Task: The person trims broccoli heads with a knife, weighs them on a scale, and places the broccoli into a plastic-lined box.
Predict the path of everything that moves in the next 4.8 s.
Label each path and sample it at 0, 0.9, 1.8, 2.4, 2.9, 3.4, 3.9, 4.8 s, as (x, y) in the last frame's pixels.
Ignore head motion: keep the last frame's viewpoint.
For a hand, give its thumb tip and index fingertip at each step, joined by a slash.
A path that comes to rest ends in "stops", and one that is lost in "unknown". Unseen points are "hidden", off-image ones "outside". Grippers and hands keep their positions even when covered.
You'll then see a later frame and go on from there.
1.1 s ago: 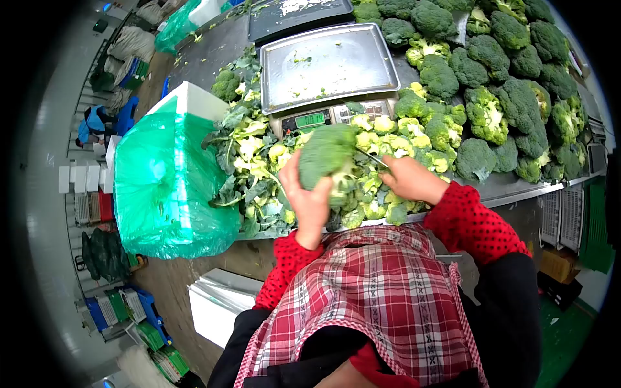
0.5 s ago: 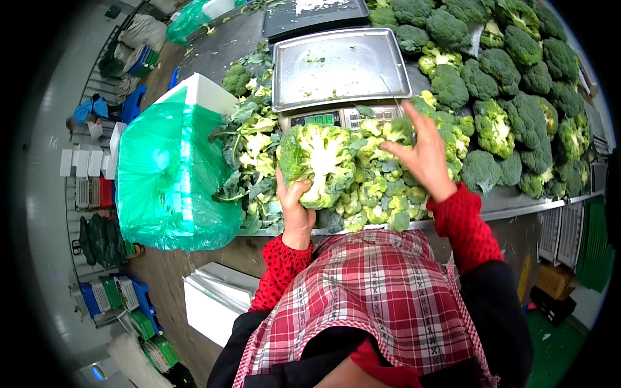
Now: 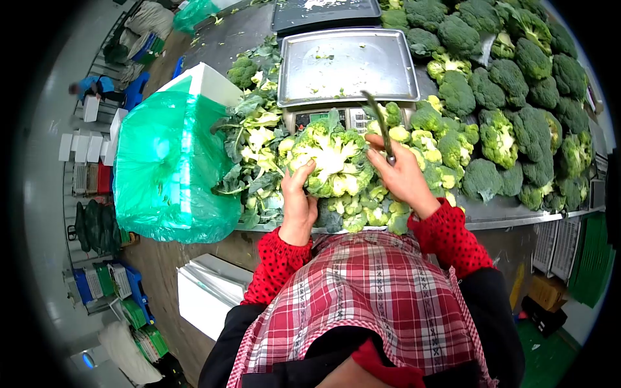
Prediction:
green broccoli head: (330, 160) (316, 151) (324, 154) (303, 89) (308, 77) (303, 73) (414, 21) hidden
small knife: (381, 126) (361, 166) (380, 152) (437, 140) (432, 134) (446, 81) (453, 31) (497, 218)
left hand: (311, 164)/(311, 151) (301, 164)/(282, 149) (320, 167)/(295, 151) (307, 110)/(279, 86) (272, 84)/(246, 77) (246, 167)/(237, 160) (285, 143)/(280, 136) (292, 173)/(286, 165)
right hand: (365, 157)/(368, 138) (368, 187)/(379, 187) (375, 185)/(383, 168) (426, 161)/(434, 143) (420, 161)/(426, 144) (300, 87)/(315, 49) (436, 24)/(435, 31) (501, 226)/(512, 214)

